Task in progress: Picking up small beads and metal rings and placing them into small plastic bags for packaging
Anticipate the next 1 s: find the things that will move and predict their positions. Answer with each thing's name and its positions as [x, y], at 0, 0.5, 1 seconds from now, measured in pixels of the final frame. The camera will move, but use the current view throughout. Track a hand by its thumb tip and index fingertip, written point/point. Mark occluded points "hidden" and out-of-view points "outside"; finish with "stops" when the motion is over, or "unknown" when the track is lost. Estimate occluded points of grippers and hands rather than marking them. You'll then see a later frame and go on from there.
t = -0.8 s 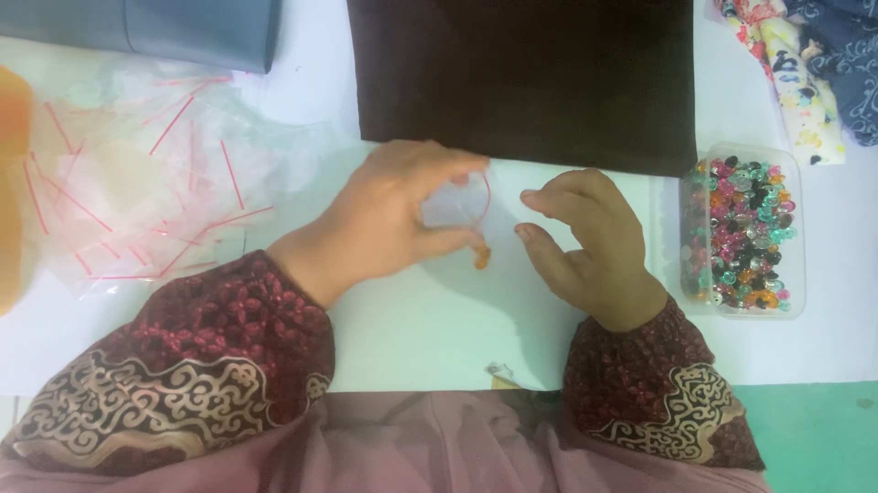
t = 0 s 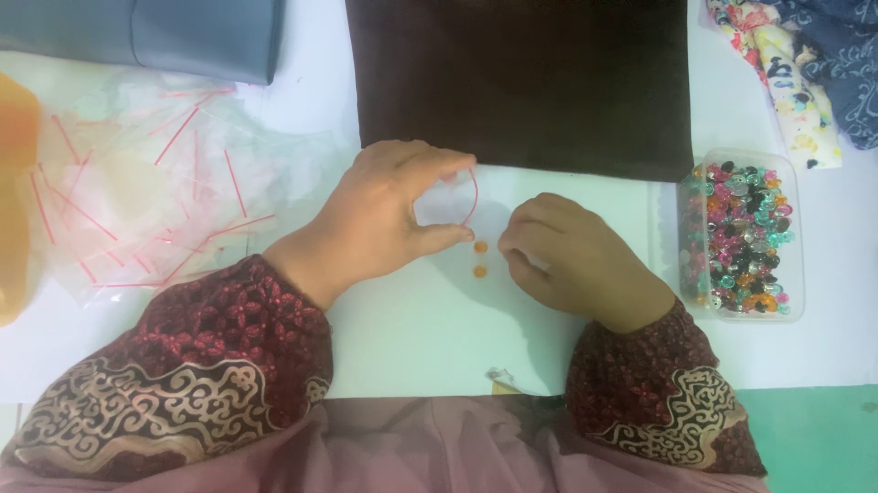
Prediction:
small clear zip bag with red seal: [446, 200] [436, 176] [445, 198]
left hand: [470, 233]/[470, 168] [463, 214]/[457, 144] [469, 234]/[469, 163]
right hand: [510, 249]/[511, 254] [507, 234]/[503, 228] [510, 221]/[497, 230]

